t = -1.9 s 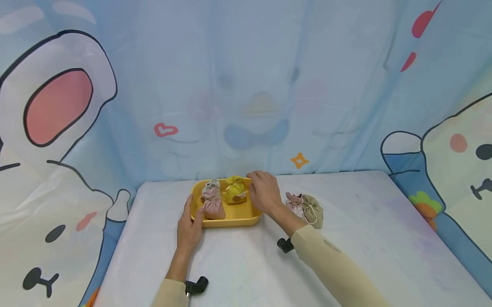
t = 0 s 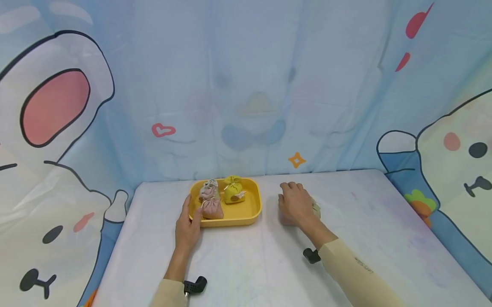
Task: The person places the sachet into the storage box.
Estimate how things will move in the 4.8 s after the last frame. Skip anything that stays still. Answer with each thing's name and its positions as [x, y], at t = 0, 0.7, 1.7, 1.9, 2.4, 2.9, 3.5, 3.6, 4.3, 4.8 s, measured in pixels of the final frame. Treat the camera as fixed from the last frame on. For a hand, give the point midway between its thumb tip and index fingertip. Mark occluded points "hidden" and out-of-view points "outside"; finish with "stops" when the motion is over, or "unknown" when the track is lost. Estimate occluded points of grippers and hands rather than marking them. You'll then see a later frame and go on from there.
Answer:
pink drawstring sachet with white flower: [286, 217] [288, 215] [283, 209] [281, 206] [278, 201] [272, 199] [271, 196] [271, 195] [263, 190] [251, 192]
right hand: [294, 189] [297, 197] [292, 193] [290, 191] [290, 187] [286, 184] [284, 182] [283, 180] [277, 175] [265, 177]

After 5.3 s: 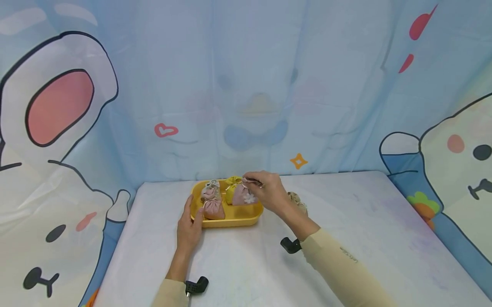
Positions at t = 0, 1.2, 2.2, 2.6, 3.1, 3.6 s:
pink drawstring sachet with white flower: [244, 194] [234, 203] [230, 207] stops
right hand: [257, 181] [244, 189] [240, 194] [243, 192] [249, 191] [256, 190]

